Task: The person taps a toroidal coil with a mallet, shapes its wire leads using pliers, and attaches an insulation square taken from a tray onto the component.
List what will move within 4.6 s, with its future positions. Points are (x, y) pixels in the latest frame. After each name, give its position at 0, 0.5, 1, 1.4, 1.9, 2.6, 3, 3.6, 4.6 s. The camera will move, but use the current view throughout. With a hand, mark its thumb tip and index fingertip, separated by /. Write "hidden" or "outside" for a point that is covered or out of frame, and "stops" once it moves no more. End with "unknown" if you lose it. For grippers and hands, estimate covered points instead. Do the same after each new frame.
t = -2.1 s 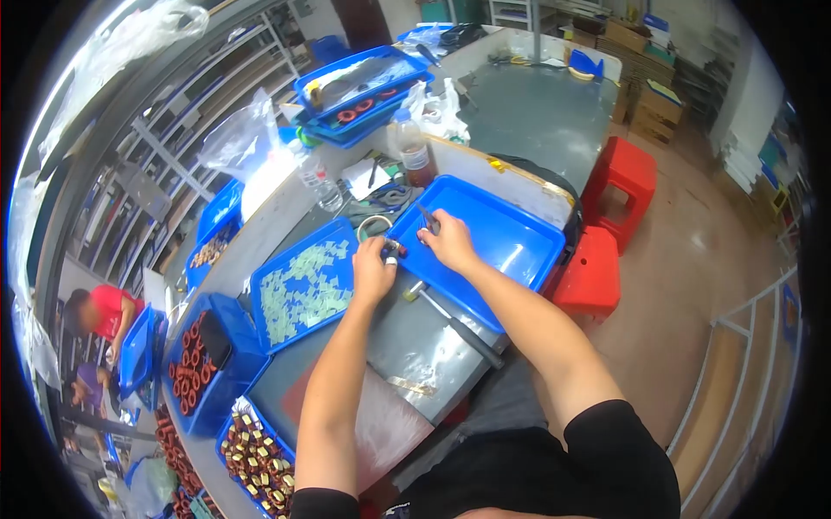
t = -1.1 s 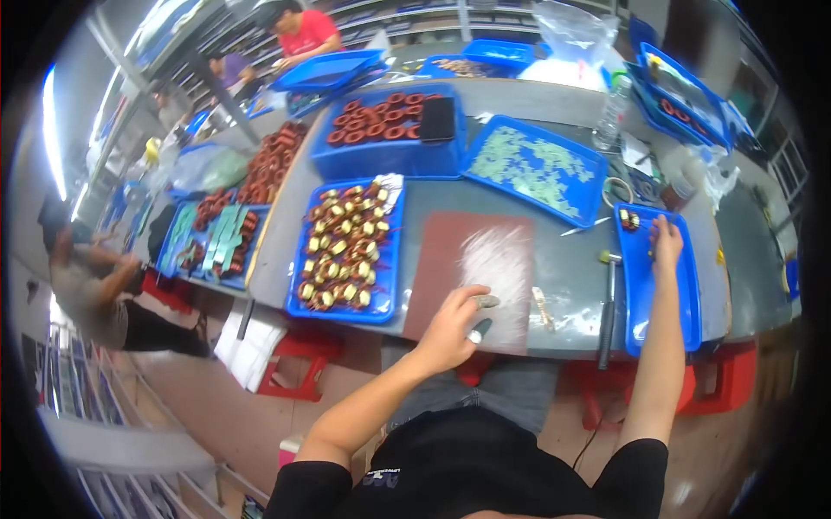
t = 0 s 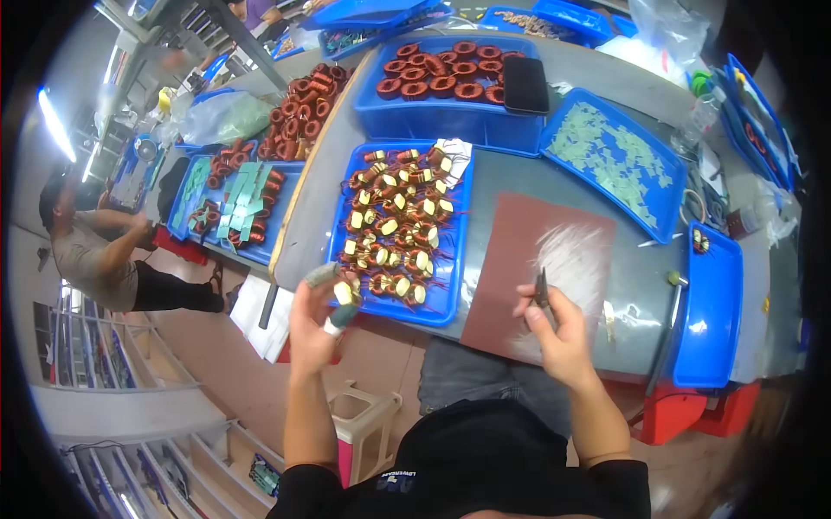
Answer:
copper toroidal coil with yellow tape: (345, 292) (512, 287) (533, 316) (518, 310) (506, 313) (498, 316) (505, 325) (507, 326) (510, 338)
dark needle-nose pliers: (543, 296) (574, 293) (590, 305) (565, 316) (536, 306) (555, 313) (553, 310) (564, 314) (528, 301)
left hand: (354, 306)/(333, 266) (479, 280)/(512, 272) (538, 335)/(537, 304) (522, 320)/(522, 295) (505, 328)/(510, 299) (505, 329)/(506, 303) (517, 343)/(518, 314) (518, 335)/(517, 314) (520, 362)/(528, 337)
right hand: (526, 310)/(521, 295) (547, 315)/(546, 296) (567, 332)/(573, 308) (550, 340)/(555, 319) (524, 335)/(536, 314) (551, 343)/(556, 317) (546, 336)/(552, 321) (552, 332)/(555, 320) (537, 330)/(533, 310)

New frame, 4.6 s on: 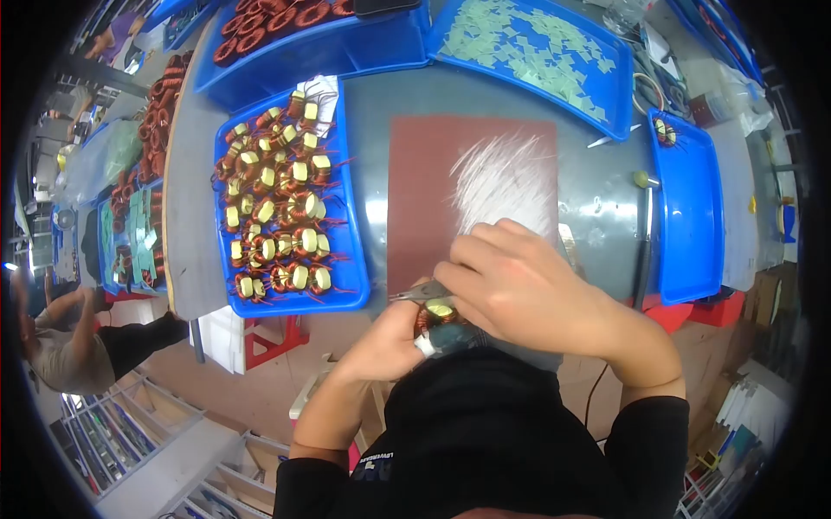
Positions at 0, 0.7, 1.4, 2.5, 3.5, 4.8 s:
copper toroidal coil with yellow tape: (439, 313) (444, 299) (429, 251) stops
dark needle-nose pliers: (428, 291) (488, 233) (614, 218) stops
small pale green insulation square: hidden hidden hidden (584, 77) hidden (538, 148)
left hand: (461, 337)/(465, 301) (463, 316)/(460, 278) (453, 264)/(434, 225) stops
right hand: (470, 299)/(454, 278) (475, 257)/(478, 251) (601, 168)/(610, 142) (590, 85)/(589, 77) (487, 139)/(493, 135) (539, 155)/(544, 152)

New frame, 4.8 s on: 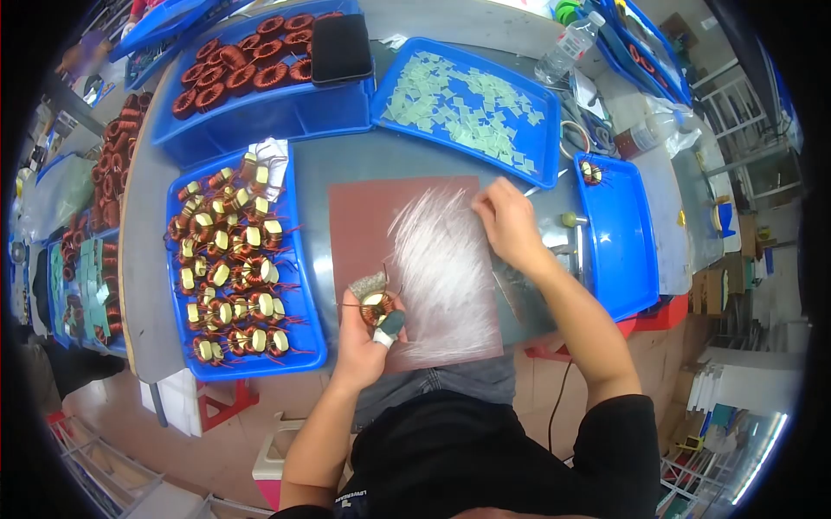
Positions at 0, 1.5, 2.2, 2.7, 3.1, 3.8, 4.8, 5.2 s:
copper toroidal coil with yellow tape: (377, 308) (380, 309) (380, 302) (386, 303) (394, 312) (424, 317) (422, 307) (422, 307)
small pale green insulation square: (473, 205) (475, 185) (410, 302) (395, 308) (401, 318) (475, 330) (467, 367) hidden
left hand: (399, 315)/(380, 286) (398, 312)/(381, 288) (402, 314)/(387, 280) (404, 321)/(394, 287) (409, 328)/(400, 295) (430, 332)/(415, 315) (446, 380)/(452, 369) (397, 341)/(391, 313)
right hand: (474, 211)/(479, 209) (481, 187)/(485, 184) (419, 306)/(422, 302) (400, 311)/(405, 306) (410, 323)/(413, 319) (485, 335)/(487, 326) (479, 376)/(482, 366) (472, 318)/(470, 284)

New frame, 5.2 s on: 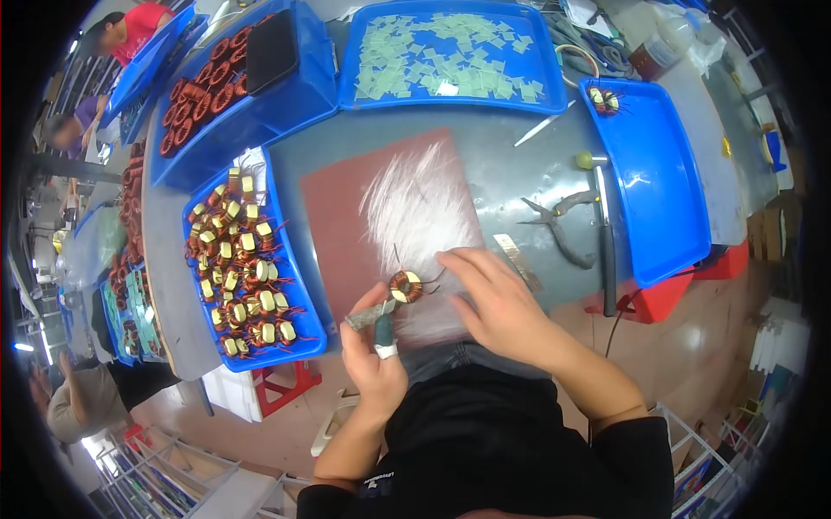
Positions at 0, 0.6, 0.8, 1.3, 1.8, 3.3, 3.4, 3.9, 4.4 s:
yellow-faced mallet with black grip: (606, 227) (606, 227) (605, 227) (588, 265) (477, 324) (497, 337) (468, 326) (547, 260) (594, 210)
left hand: (383, 325)/(371, 297) (390, 313)/(393, 298) (391, 310)/(393, 294) (397, 308)/(397, 291) (397, 312)/(398, 294) (394, 314)/(393, 293) (391, 320)/(390, 301) (397, 302)/(381, 277) (409, 310)/(402, 294)
right hand: (458, 296)/(446, 259) (600, 267)/(610, 233) (606, 270)/(616, 230) (595, 316)/(601, 262) (504, 365)/(482, 321) (498, 370)/(485, 331) (493, 367)/(468, 327) (556, 305)/(556, 259) (542, 277)/(549, 265)

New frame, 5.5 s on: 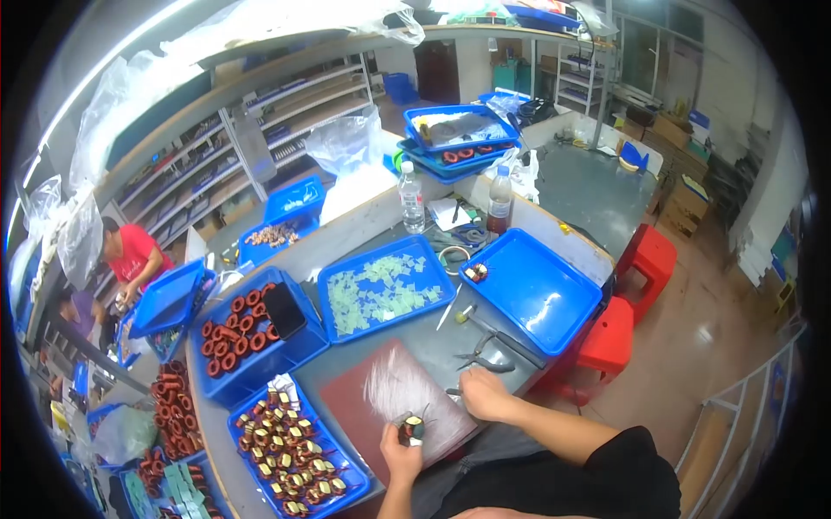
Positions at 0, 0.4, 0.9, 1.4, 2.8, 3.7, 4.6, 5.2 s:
copper toroidal coil with yellow tape: (412, 428) (408, 429) (400, 431) (394, 431) (394, 436) (393, 417) (393, 421) (385, 412)
dark needle-nose pliers: (479, 357) (479, 357) (479, 357) (479, 357) (458, 348) (433, 403) (439, 409) (418, 407)
flat shiny metal strip: (454, 393) (530, 155) hidden hidden hidden hidden hidden hidden
left hand: (417, 427)/(410, 417) (415, 426)/(407, 418) (406, 439)/(397, 428) (397, 430)/(390, 427) (402, 438)/(393, 426) (403, 414)/(392, 404) (401, 419)/(398, 411) (382, 410)/(382, 399)
right hand: (465, 391)/(466, 385) (538, 171)/(538, 170) (527, 18)/(526, 17) (545, 32)/(539, 25) (459, 354)/(456, 342) (432, 406)/(425, 397) (434, 415)/(426, 407) (426, 411)/(417, 396)

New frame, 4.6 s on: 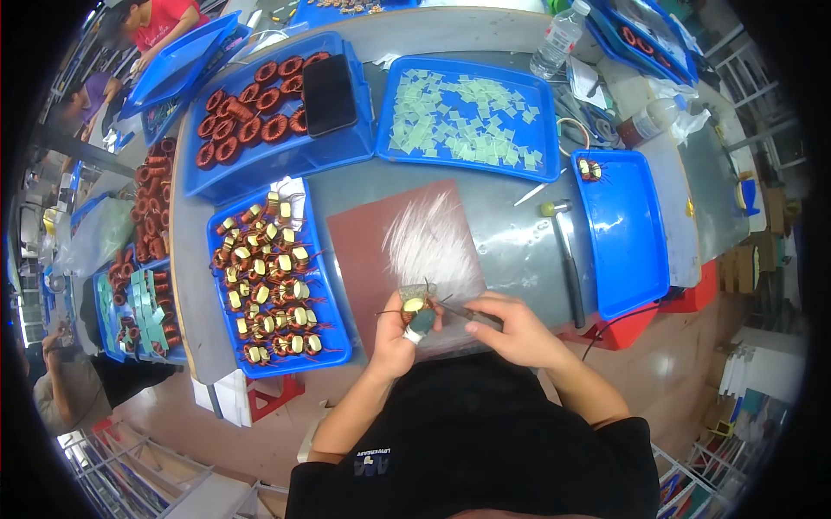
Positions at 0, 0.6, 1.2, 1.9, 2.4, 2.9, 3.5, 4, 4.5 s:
copper toroidal coil with yellow tape: (417, 309) (411, 287) (417, 259) (421, 309) (435, 317) (428, 320) (422, 287) (420, 281) (449, 328)
dark needle-nose pliers: (475, 315) (454, 304) (454, 300) (472, 296) (489, 314) (488, 307) (474, 318) (470, 319) (486, 283)
left hand: (429, 313)/(430, 298) (409, 284)/(415, 267) (410, 252)/(419, 250) (433, 309)/(433, 297) (447, 322)/(451, 312) (441, 322)/(447, 314) (414, 278)/(417, 255) (417, 270)/(419, 261) (456, 343)/(455, 306)
right hand: (471, 328)/(465, 309) (464, 318)/(465, 297) (459, 318)/(467, 298) (479, 312)/(478, 287) (492, 335)/(485, 319) (495, 324)/(491, 305) (480, 335)/(487, 315) (473, 337)/(481, 318) (472, 311)/(478, 285)

